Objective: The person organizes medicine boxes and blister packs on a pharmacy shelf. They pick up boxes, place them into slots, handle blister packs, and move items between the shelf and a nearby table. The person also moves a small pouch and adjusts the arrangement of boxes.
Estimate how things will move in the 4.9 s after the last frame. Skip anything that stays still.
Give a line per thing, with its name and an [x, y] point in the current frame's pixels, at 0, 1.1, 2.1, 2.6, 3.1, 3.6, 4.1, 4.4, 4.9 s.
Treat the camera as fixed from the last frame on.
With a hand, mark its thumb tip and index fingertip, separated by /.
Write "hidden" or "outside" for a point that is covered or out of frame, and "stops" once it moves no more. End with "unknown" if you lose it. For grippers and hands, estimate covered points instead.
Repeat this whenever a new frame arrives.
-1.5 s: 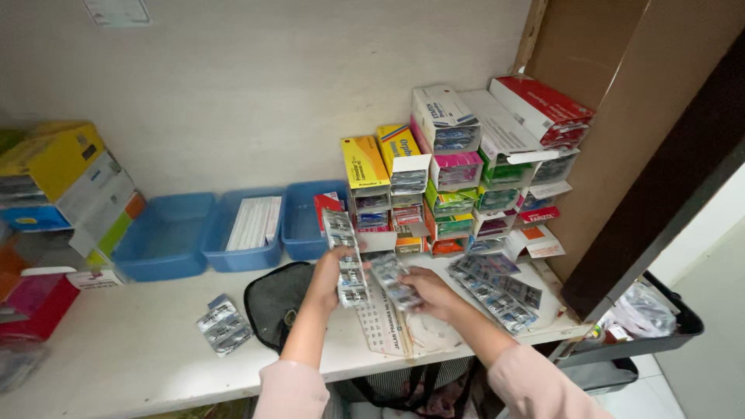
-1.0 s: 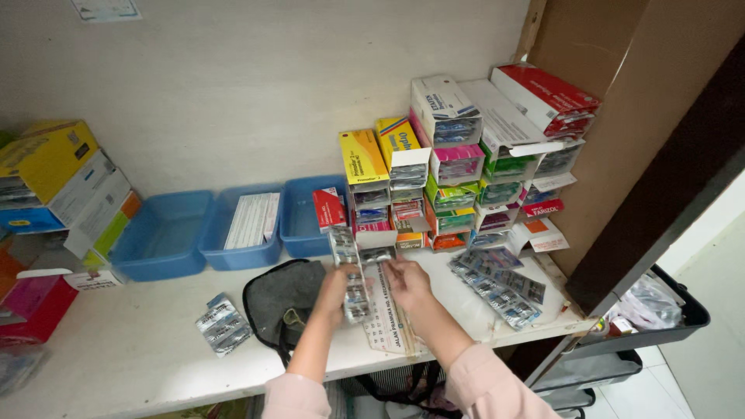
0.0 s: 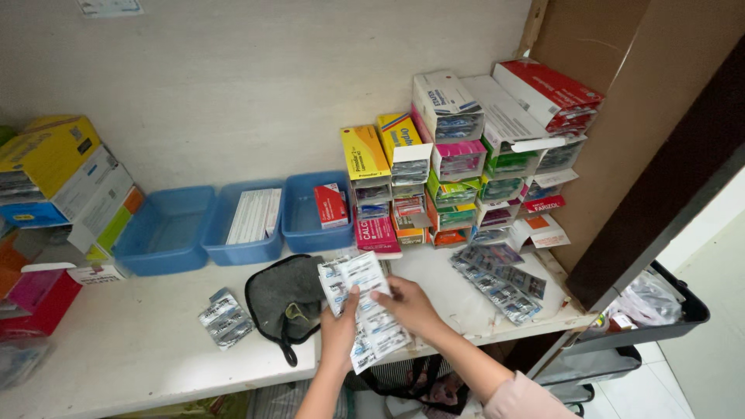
small bunch of silver blister strips: [363, 308] [360, 249] [412, 320] [395, 274] [387, 268] [379, 256] hidden hidden hidden
large bunch of silver blister strips: [501, 286] [501, 286] [501, 286] [501, 286] [501, 286] [501, 286] [496, 279] [488, 269] [469, 263]
left hand: [355, 283]/[357, 280] [374, 249]/[369, 244] [356, 264]/[347, 234] [369, 231]/[369, 228] [384, 255]/[386, 279] [377, 243]/[383, 235] [395, 257]/[394, 248] [446, 271]/[436, 258] [478, 277]/[468, 270]
right hand: [371, 291]/[370, 286] [389, 265]/[386, 252] [405, 306]/[400, 308] [385, 260]/[377, 260] [385, 236]/[379, 239] [381, 263]/[383, 246] [482, 292]/[506, 258] [498, 304]/[512, 282] [485, 287]/[480, 266]

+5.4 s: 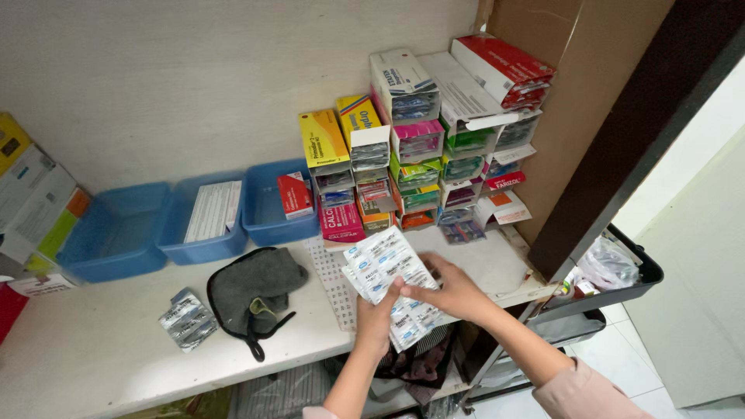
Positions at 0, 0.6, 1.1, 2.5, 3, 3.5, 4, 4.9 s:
large bunch of silver blister strips: [393, 285] [351, 282] [357, 273] [342, 216] [335, 236] [339, 209] [307, 260] [300, 274]
silver blister strip: hidden [403, 272] [407, 275] [346, 256] hidden hidden hidden hidden
left hand: [397, 277]/[393, 266] [372, 279]/[368, 265] [371, 275]/[377, 255] [350, 236]/[334, 202] [328, 238]/[335, 208] [344, 224]/[331, 193] [304, 243]/[312, 243] [318, 254]/[327, 246]
right hand: [408, 288]/[414, 263] [399, 272]/[396, 264] [420, 284]/[420, 269] [339, 215]/[330, 217] [362, 235]/[351, 227] [335, 249]/[334, 232] [341, 257]/[327, 253] [406, 264]/[397, 243]

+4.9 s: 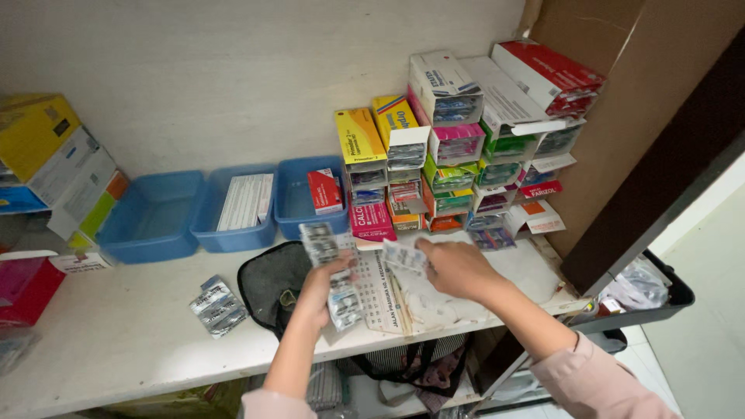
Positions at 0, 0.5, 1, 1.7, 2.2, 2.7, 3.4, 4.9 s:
large bunch of silver blister strips: [332, 274] [339, 237] [338, 253] [351, 257] [348, 247] [347, 244] [352, 207] [349, 221]
silver blister strip: [406, 258] [415, 277] [381, 257] [375, 237] [375, 256] [379, 255] [400, 274] [429, 275]
left hand: [349, 254]/[357, 246] [348, 207]/[357, 202] [357, 241]/[363, 238] [371, 243]/[366, 236] [371, 237]/[369, 221] [370, 236]/[363, 215] [360, 211]/[350, 187] [358, 216]/[349, 196]
right hand: [436, 271]/[427, 249] [401, 264]/[396, 254] [371, 224]/[373, 221] [390, 263]/[380, 248] [389, 264]/[383, 255] [387, 266]/[382, 258] [427, 300]/[427, 291] [358, 241]/[361, 220]

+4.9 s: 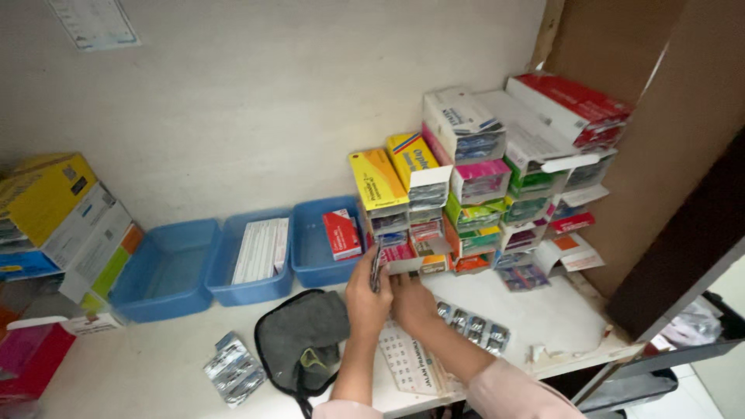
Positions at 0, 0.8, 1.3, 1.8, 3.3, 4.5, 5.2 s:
large bunch of silver blister strips: [376, 269] [372, 252] [365, 250] stops
silver blister strip: [468, 326] [436, 309] [417, 296] [401, 286] [407, 286] [403, 282] [395, 279]
left hand: [385, 263]/[374, 242] [387, 262]/[360, 235] stops
right hand: [385, 289]/[387, 265] [451, 337]/[447, 304] [421, 323]/[427, 290] [391, 303]/[411, 284] [412, 314]/[401, 304] [399, 320]/[390, 285] [398, 295]/[392, 281]

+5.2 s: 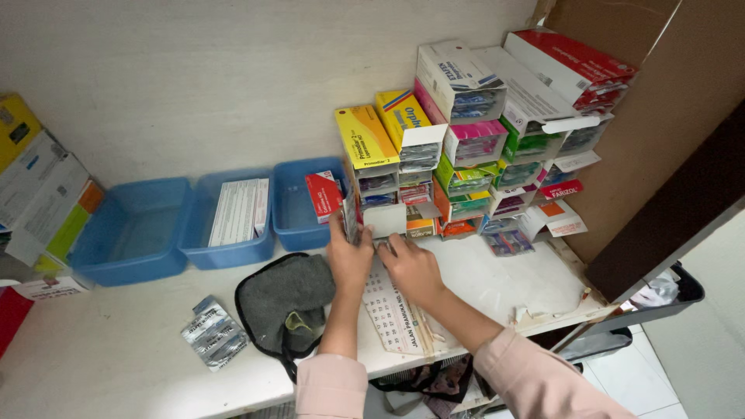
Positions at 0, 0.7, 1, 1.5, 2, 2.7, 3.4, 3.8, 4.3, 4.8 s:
silver blister strip: hidden [435, 293] [421, 284] [401, 259] [384, 266] hidden hidden hidden hidden hidden
silver blister strip: hidden hidden hidden [477, 306] [477, 306] [458, 299] [441, 292] [403, 260] [390, 254] [392, 248]
right hand: [386, 259]/[379, 245] [457, 337]/[446, 289] [432, 312]/[428, 278] [397, 282]/[407, 255] [381, 304]/[381, 255] [388, 246]/[385, 235] [453, 318]/[434, 282] [398, 286]/[399, 254] [379, 265]/[391, 238] [395, 281]/[381, 274]

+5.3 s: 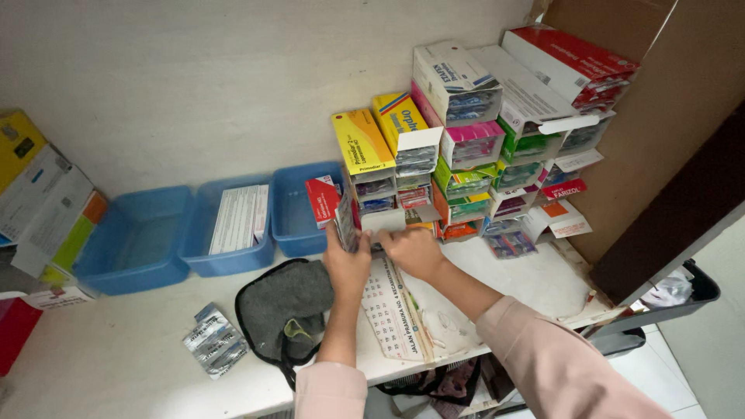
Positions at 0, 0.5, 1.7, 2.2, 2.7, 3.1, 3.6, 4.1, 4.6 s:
large bunch of silver blister strips: [346, 221] [340, 244] [404, 283] [390, 268] [390, 257] hidden hidden hidden hidden
purple blister pack: [510, 244] [510, 244] [510, 244] [510, 244] [510, 244] [510, 244] [492, 252] [399, 261] [398, 251]
left hand: [369, 224]/[334, 207] [328, 227]/[354, 206] [376, 232]/[365, 229] [378, 250]/[367, 265] [389, 243]/[385, 269] [384, 244]/[374, 250] [376, 242]/[364, 244] [383, 232]/[374, 227] [382, 226]/[376, 222]
right hand: [383, 239]/[378, 232] [357, 240]/[364, 237] [392, 260]/[387, 248] [390, 223]/[394, 233] [392, 241]/[386, 244] [433, 255]/[432, 245] [504, 259]/[502, 250] [422, 274]/[425, 272] [411, 259]/[415, 261]

